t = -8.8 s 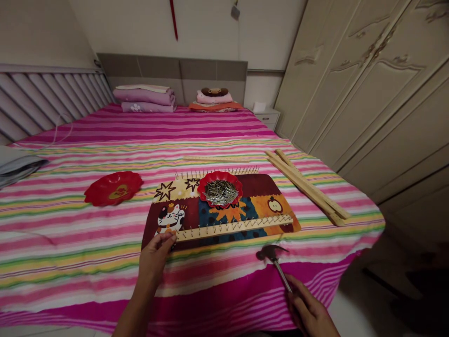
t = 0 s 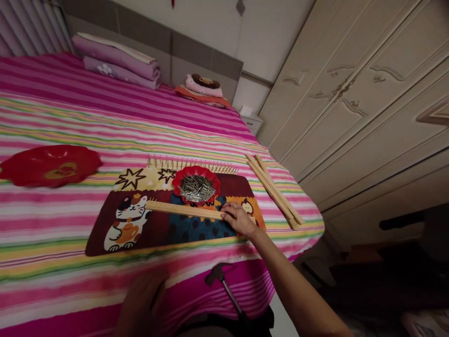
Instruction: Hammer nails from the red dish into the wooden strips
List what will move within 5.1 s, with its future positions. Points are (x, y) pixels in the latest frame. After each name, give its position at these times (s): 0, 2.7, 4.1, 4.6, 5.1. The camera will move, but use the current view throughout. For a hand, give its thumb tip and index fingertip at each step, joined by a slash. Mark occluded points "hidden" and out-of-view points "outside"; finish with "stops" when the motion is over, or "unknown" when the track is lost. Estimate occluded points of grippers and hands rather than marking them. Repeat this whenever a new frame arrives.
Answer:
claw hammer: (227, 288) (235, 295) hidden hidden (271, 269)
wooden strip with rows of dots: (200, 212) (186, 222) stops
left hand: (164, 286)/(167, 277) (188, 250)/(190, 241) (209, 188)/(200, 191) (205, 189)/(202, 191) (226, 193)/(216, 192)
right hand: (221, 214)/(219, 207) (239, 313)/(241, 311) unknown

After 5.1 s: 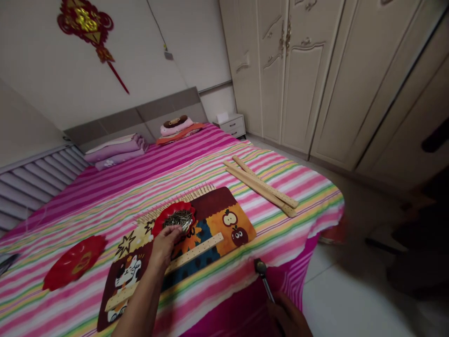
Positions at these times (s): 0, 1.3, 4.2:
claw hammer: (267, 286) (263, 271) (261, 289)
small metal nail: (181, 228) (217, 234) hidden
left hand: (185, 227)/(182, 228) (218, 233)/(218, 236) (190, 245)/(188, 240)
right hand: (266, 297)/(267, 306) (263, 284)/(260, 273) (264, 306)/(257, 288)

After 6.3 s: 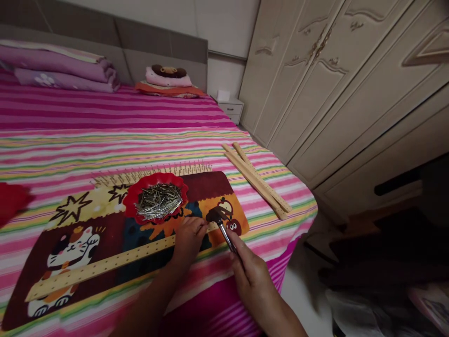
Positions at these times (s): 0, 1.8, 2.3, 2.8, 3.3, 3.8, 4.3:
claw hammer: (225, 234) hidden hidden (249, 276) (248, 275) (250, 275) (226, 236)
small metal nail: hidden hidden (182, 211) (182, 211) (199, 222) (201, 224) (203, 226)
left hand: (207, 225)/(208, 229) (170, 198)/(170, 199) (181, 215)/(181, 210) (184, 213)/(183, 210) (200, 221)/(199, 221) (200, 225)/(201, 225) (201, 226)/(202, 231)

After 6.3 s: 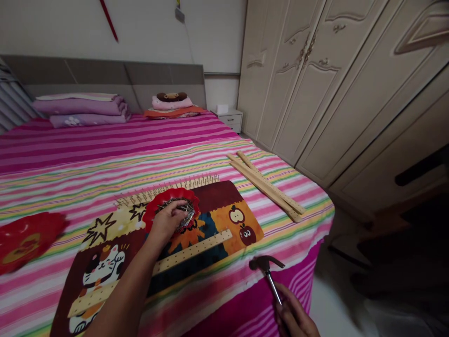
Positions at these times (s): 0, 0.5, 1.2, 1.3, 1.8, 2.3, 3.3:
claw hammer: (272, 283) (272, 283) (271, 284) (272, 284) (272, 283) (224, 246) hidden
small metal nail: hidden (204, 226) (208, 234) (208, 235) (210, 236) (209, 239) hidden
left hand: (187, 212)/(187, 205) (201, 231)/(202, 224) (210, 235)/(208, 233) (210, 235)/(208, 234) (209, 238)/(211, 239) (209, 239)/(209, 247) (188, 217)/(190, 218)
right hand: (280, 301)/(274, 284) (277, 300)/(274, 284) (277, 299)/(273, 283) (277, 300)/(273, 283) (279, 304)/(273, 284) (235, 264)/(223, 240) unknown

